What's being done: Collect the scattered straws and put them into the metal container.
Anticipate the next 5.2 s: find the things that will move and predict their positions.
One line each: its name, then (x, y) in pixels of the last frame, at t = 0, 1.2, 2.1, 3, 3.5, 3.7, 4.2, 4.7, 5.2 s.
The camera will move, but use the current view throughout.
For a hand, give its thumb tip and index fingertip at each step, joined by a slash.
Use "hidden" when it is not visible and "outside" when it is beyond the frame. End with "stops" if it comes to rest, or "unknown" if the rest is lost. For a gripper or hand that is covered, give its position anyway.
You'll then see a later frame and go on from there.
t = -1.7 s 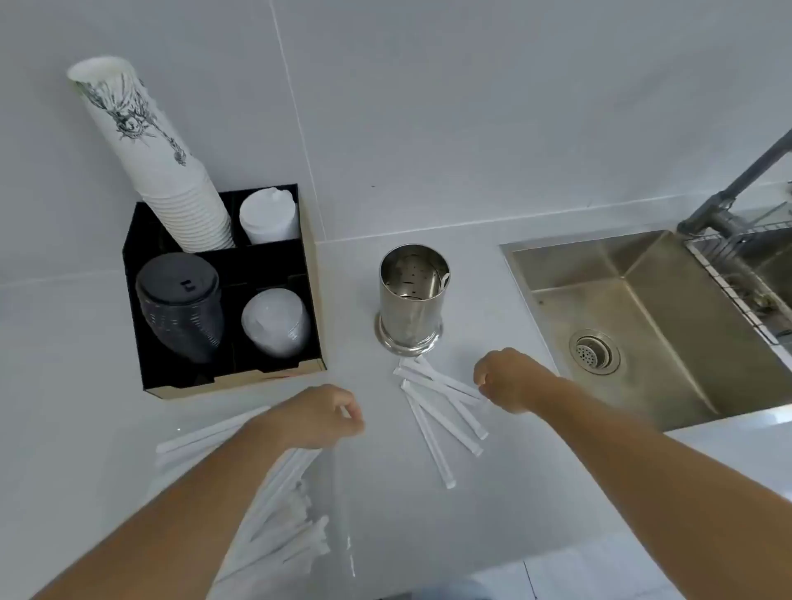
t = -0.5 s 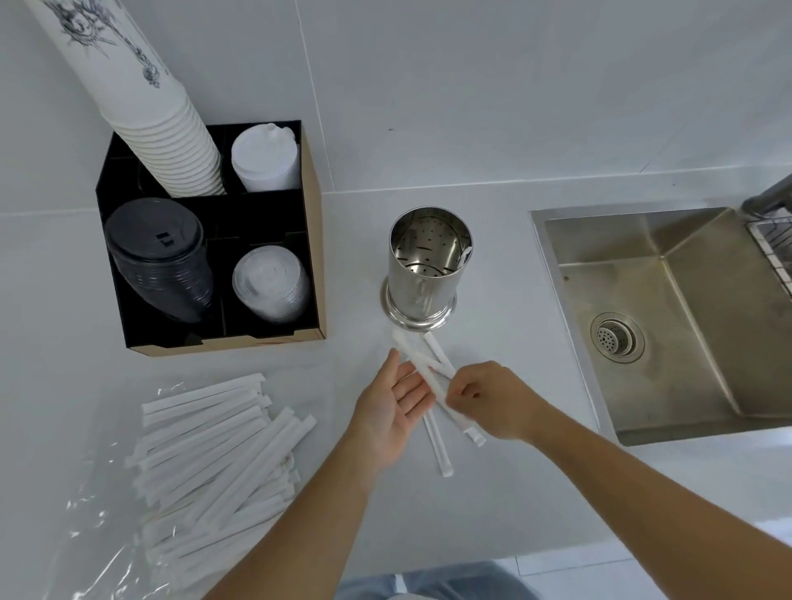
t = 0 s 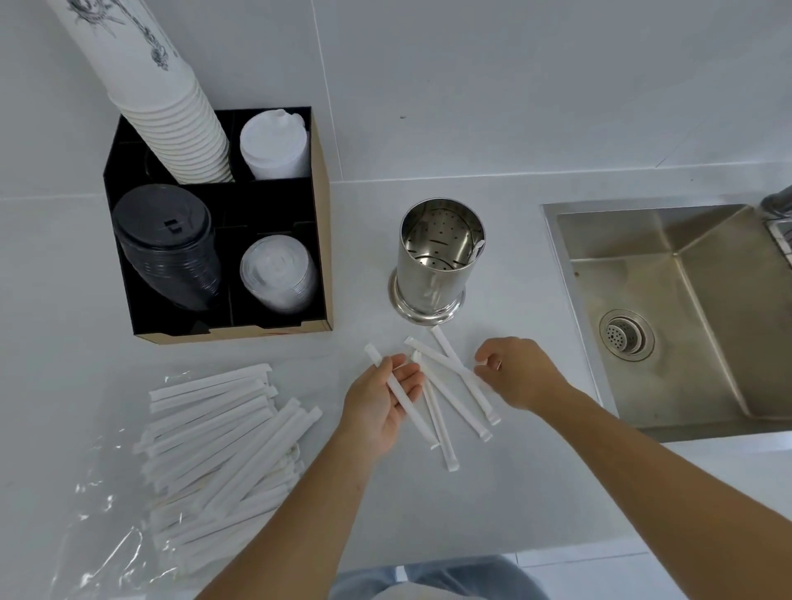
white paper-wrapped straw: (402, 396) (397, 395) (388, 410) (373, 412) (373, 411) (382, 408) hidden hidden hidden
white paper-wrapped straw: (452, 396) (406, 416) (385, 416) (369, 418) (369, 417) (379, 414) hidden hidden hidden
white paper-wrapped straw: (449, 364) (449, 364) (434, 390) (368, 407) (368, 408) (377, 407) hidden hidden hidden
white paper-wrapped straw: (438, 421) (438, 421) (438, 421) (431, 408) (425, 409) (411, 406) (401, 412) (392, 409) (385, 412)
white paper-wrapped straw: (467, 375) (467, 375) (467, 375) (467, 375) (467, 375) (467, 375) (467, 375) (464, 374) (431, 386)
left hand: (392, 360)/(410, 364) (382, 352)/(404, 360) (359, 365)/(387, 369) (353, 369)/(370, 366) (349, 371)/(369, 370) (349, 364)/(377, 366) (373, 358)/(392, 363) (362, 359)/(381, 361) (346, 356)/(374, 360)
right hand: (480, 367)/(477, 364) (417, 420)/(415, 427) (448, 399)/(451, 408) (439, 414)/(444, 420) (441, 414)/(435, 422) (422, 414)/(421, 421) (421, 401)/(417, 409) (474, 387)/(477, 391) (445, 402)/(447, 411)

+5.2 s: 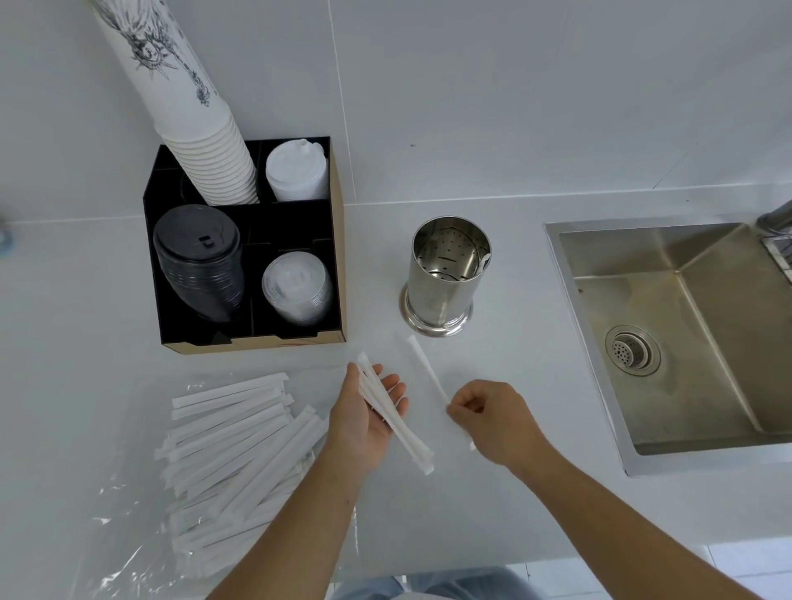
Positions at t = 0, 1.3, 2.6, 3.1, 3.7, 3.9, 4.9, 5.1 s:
left hand: (360, 365)/(386, 369) (354, 316)/(373, 329) (465, 255)/(465, 267) (460, 257)/(455, 257) (446, 266)/(449, 269) (442, 259)/(448, 266) (231, 355)/(248, 354) (168, 411)/(186, 407)
right hand: (455, 408)/(457, 416) (445, 376)/(450, 394) (526, 202)/(515, 186) (499, 228)/(489, 236) (475, 274)/(462, 276) (473, 271)/(461, 274) (438, 304)/(421, 305) (396, 343)/(383, 346)

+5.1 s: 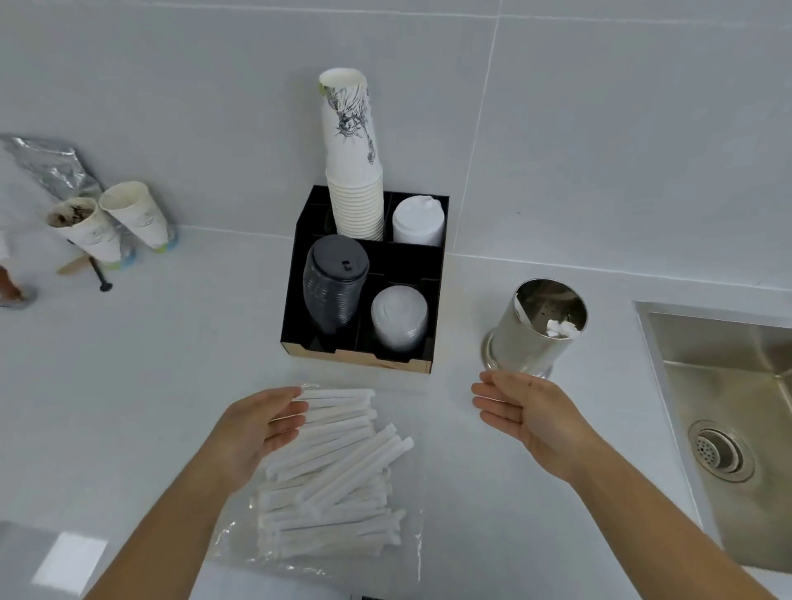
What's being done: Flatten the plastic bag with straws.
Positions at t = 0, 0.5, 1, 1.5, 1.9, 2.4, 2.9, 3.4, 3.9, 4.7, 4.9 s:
clear plastic bag: (322, 476) (322, 476) (322, 476) (347, 472) (396, 486) (502, 508) (546, 514) (548, 517) (548, 517) (538, 514) (537, 516)
bunch of white paper-wrapped straws: (332, 473) (332, 473) (332, 473) (351, 469) (402, 486) (512, 511) (560, 516) (556, 506) stops
left hand: (290, 397)/(302, 397) (210, 427)/(214, 426) (224, 429)/(221, 448) (231, 424)/(228, 441) (278, 441)/(278, 456) (395, 455)/(393, 470) (440, 465)/(433, 480) (431, 428)/(429, 422) (451, 401)/(458, 390) (442, 407)/(444, 408) (443, 414)/(453, 409)
right hand: (495, 380)/(481, 381) (443, 435)/(439, 436) (420, 475)/(416, 480) (436, 463)/(424, 476) (501, 479)/(491, 492) (636, 517)/(623, 526) (673, 516)/(663, 528) (581, 497)/(595, 469) (460, 474)/(477, 439) (449, 474)/(474, 451) (449, 474)/(474, 453)

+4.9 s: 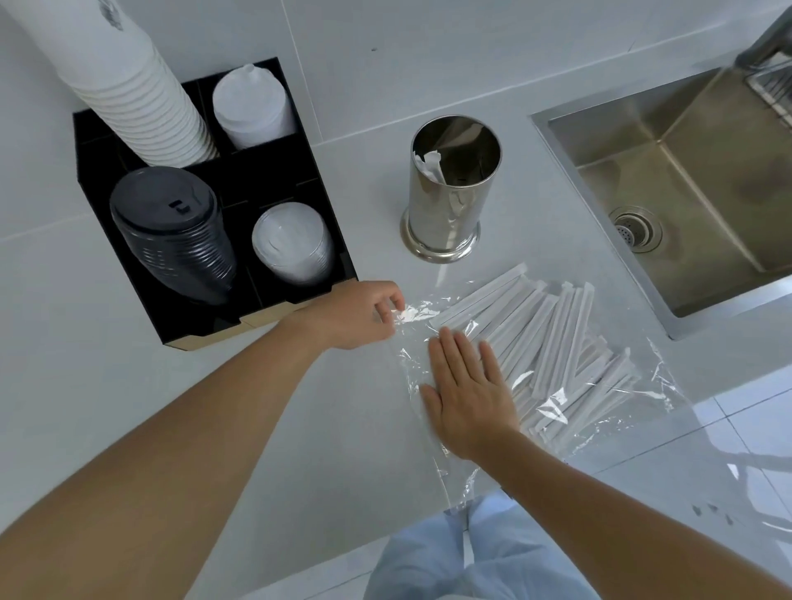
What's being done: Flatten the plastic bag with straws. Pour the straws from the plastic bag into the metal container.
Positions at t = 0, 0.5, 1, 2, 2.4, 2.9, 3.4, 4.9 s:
bunch of white paper-wrapped straws: (532, 354) (532, 354) (532, 354) (532, 354) (532, 354) (532, 354) (552, 373) (560, 370)
left hand: (394, 325)/(402, 315) (393, 344)/(406, 334) (384, 365)/(391, 371) (421, 442)/(429, 447) (416, 467)/(433, 467) (402, 503)/(408, 493) (528, 495)/(542, 523) (573, 433)/(574, 429)
right hand: (426, 379)/(440, 345) (424, 381)/(436, 335) (448, 381)/(440, 342) (448, 383)/(445, 344) (448, 382)/(443, 342) (451, 383)/(439, 342) (505, 326)/(478, 312) (516, 279)/(526, 287)

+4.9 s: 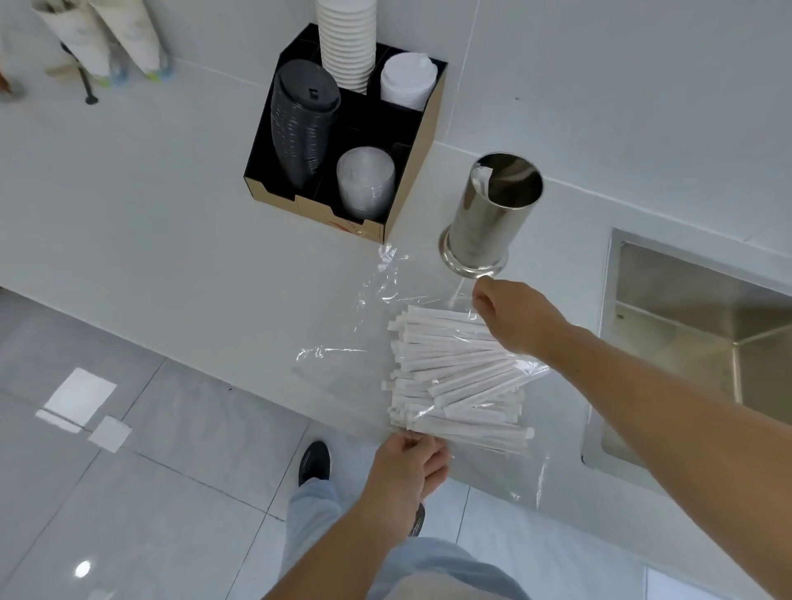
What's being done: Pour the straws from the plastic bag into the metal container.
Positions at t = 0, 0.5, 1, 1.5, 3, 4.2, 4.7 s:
clear plastic bag: (436, 371) (448, 331) (464, 235) (525, 160) (717, 76) (736, 91) (716, 39)
bunch of white paper-wrapped straws: (458, 376) (464, 345) (473, 306) (489, 273) (640, 239) (652, 255) (643, 212)
left hand: (435, 442)/(439, 440) (429, 397)/(433, 396) (431, 331)/(442, 319) (418, 229)/(484, 232) (538, 143)/(597, 138) (560, 204)/(615, 192) (556, 184)/(602, 187)
right hand: (483, 298)/(486, 310) (498, 259)/(504, 273) (561, 151)/(556, 176) outside/(637, 4) outside outside outside

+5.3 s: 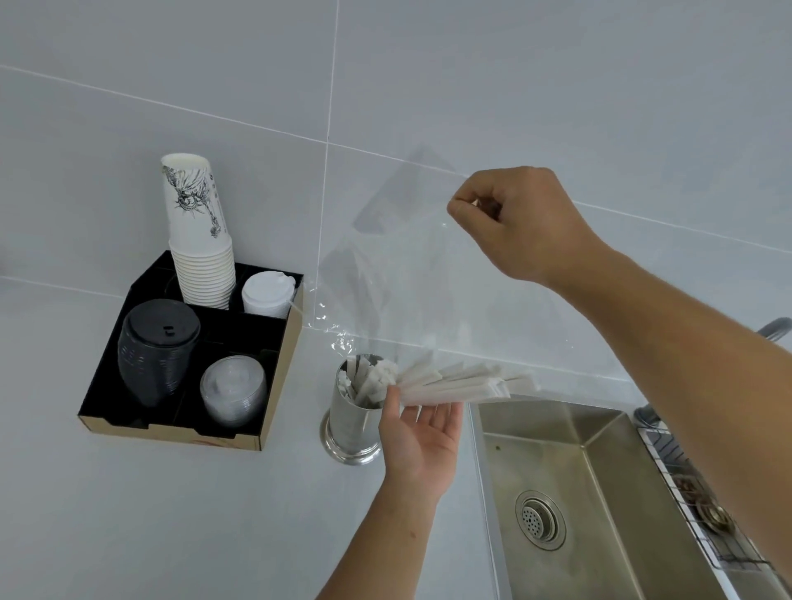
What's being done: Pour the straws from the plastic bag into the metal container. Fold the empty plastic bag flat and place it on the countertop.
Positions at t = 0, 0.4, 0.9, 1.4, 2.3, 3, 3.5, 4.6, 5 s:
clear plastic bag: (427, 291) (413, 282) (392, 291) (410, 248) (590, 210) (479, 329) (287, 421) outside outside
bunch of white paper-wrapped straws: (427, 384) (398, 377) (381, 370) (368, 377) stops
left hand: (401, 379)/(435, 374) (409, 375)/(421, 371) (390, 375)/(414, 373) (404, 378)/(426, 373) (456, 382)/(458, 377) (309, 381)/(312, 383) (76, 476)/(72, 488) outside outside
right hand: (456, 198)/(452, 218) (419, 192)/(416, 204) (431, 244)/(419, 251) (475, 181)/(452, 190) outside/(777, 194) (679, 303)/(660, 316) (460, 385)/(447, 385) outside/(284, 589) outside/(285, 584)

